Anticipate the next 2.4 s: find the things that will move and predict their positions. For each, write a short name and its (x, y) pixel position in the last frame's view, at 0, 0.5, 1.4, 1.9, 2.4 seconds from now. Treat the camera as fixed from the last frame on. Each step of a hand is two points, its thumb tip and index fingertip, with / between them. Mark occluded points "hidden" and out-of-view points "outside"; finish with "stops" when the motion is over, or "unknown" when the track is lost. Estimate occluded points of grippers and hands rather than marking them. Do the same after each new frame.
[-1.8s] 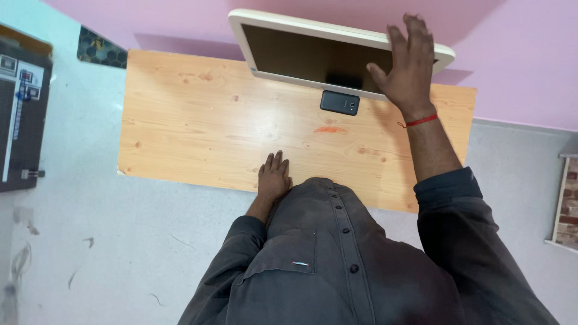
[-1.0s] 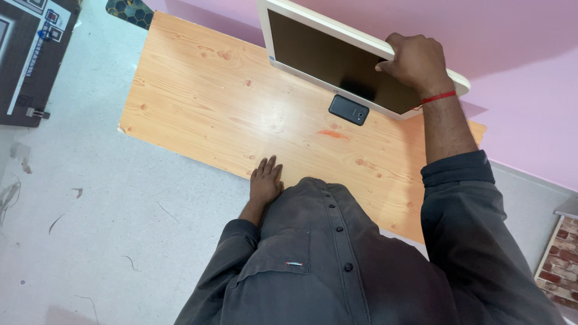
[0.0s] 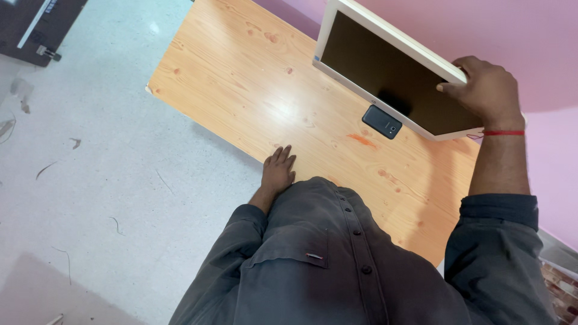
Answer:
left hand: (293, 173)/(294, 156) (278, 166)/(276, 147) (406, 65)/(423, 31) (428, 84)/(447, 57) (461, 100)/(482, 71)
right hand: (440, 88)/(457, 68) (445, 93)/(465, 76) (445, 120)/(475, 102) (379, 247)/(388, 246) (419, 259)/(422, 254)

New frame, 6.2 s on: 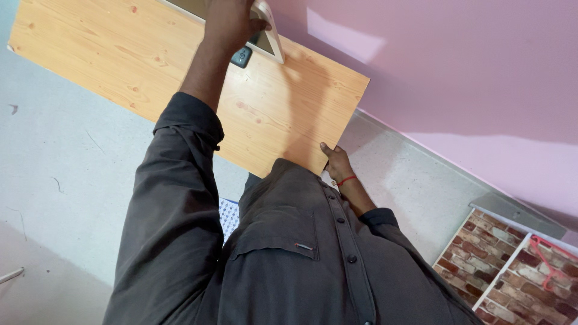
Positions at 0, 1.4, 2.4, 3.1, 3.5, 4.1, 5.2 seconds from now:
light wooden desk: (194, 68) (140, 58) (186, 63) (196, 68) (196, 73) (209, 82) (206, 78)
white-framed monitor: (237, 14) (215, 5) (250, 6) (240, 15) (236, 26) (233, 28) (239, 26)
left hand: (268, 27)/outside (219, 6)/outside (85, 72)/(68, 70) (62, 39)/(52, 34) outside/(76, 15) outside/(69, 6) outside
right hand: (322, 143)/(320, 144) (247, 42)/outside outside outside outside outside outside

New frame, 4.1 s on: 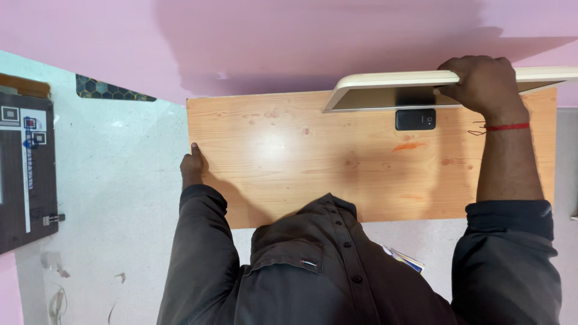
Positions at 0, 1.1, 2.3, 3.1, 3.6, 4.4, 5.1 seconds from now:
light wooden desk: (370, 153) (363, 151) (362, 143) (362, 143) (362, 143) (362, 143) hidden
white-framed monitor: (424, 94) (432, 89) (411, 66) (411, 66) (411, 66) (411, 66) hidden
left hand: (194, 141)/(192, 157) (207, 144)/(190, 148) (328, 221)/(313, 196) (319, 235)/(319, 210) (361, 253)/(357, 231) (463, 271)/(449, 254) outside
right hand: (439, 89)/(446, 74) (438, 85)/(449, 68) (404, 191)/(405, 188) (380, 231)/(378, 229) (439, 290)/(442, 283) outside outside

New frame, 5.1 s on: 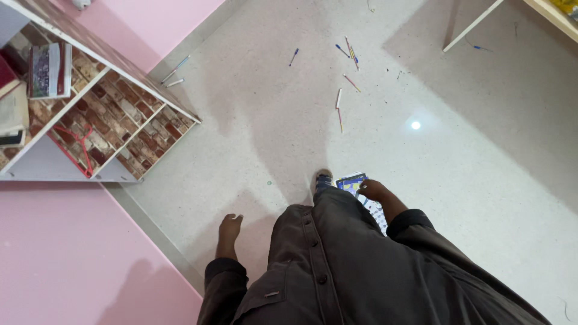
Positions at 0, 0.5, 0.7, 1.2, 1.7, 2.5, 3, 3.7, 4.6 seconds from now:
left hand: (245, 213)/(235, 212) (261, 180)/(251, 183) (254, 157)/(245, 163) (249, 125)/(244, 140) (209, 45)/(203, 50) (246, 19)/(238, 30) (262, 6)/(254, 20) outside outside
right hand: (351, 191)/(356, 189) (349, 134)/(354, 135) (335, 82)/(337, 79) (330, 79)/(338, 82) (306, 40)/(310, 42) outside outside outside outside

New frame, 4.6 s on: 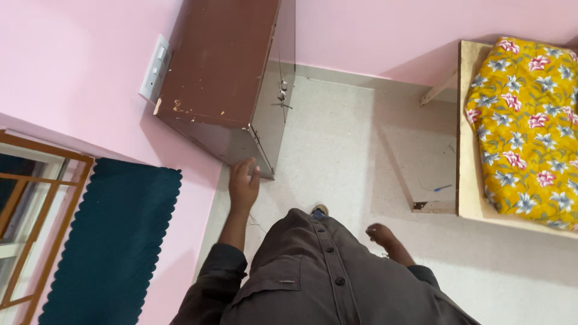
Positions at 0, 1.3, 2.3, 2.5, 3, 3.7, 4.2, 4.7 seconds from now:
brown wooden cabinet: (230, 63) (230, 63) (239, 25) (239, 25) (243, 27) (265, 39) (281, 50) (296, 68)
left hand: (257, 169)/(254, 161) (264, 75)/(246, 56) (240, 64)/(214, 71) (240, 64)/(213, 71) (242, 68)/(216, 73) (253, 79)/(227, 78) (261, 91)/(235, 86) (265, 103)/(241, 94)
right hand: (362, 228)/(363, 227) (331, 77)/(332, 77) outside outside outside outside outside (387, 6)/(392, 8)

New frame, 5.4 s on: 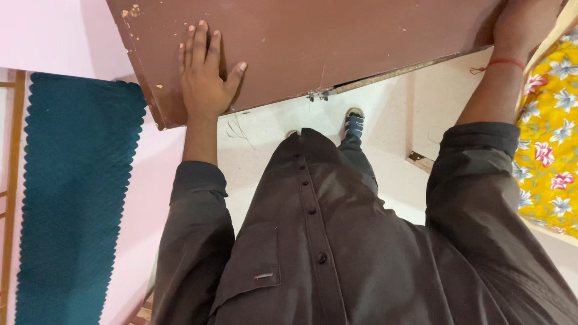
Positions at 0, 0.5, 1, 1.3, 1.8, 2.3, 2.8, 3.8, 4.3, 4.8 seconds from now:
brown wooden cabinet: (316, 32) (316, 57) (322, 56) (326, 51) (324, 46) (326, 40) (313, 40) (314, 45) (344, 35) (350, 42)
left hand: (243, 64)/(217, 31) (241, 82)/(219, 48) (241, 77)/(221, 44) (240, 79)/(220, 47) (236, 75)/(217, 45) (237, 74)/(217, 43) (236, 75)/(218, 43) (337, 113)/(353, 67) (341, 112)/(349, 65) (337, 117)/(344, 69)
right hand: outside (518, 56)/(524, 54) (490, 65)/(511, 59) (409, 140)/(433, 122) (360, 160)/(379, 138) (357, 130)/(368, 121) (352, 115)/(363, 114) (363, 108)/(411, 90) (499, 76)/(498, 72) (493, 82)/(485, 82)

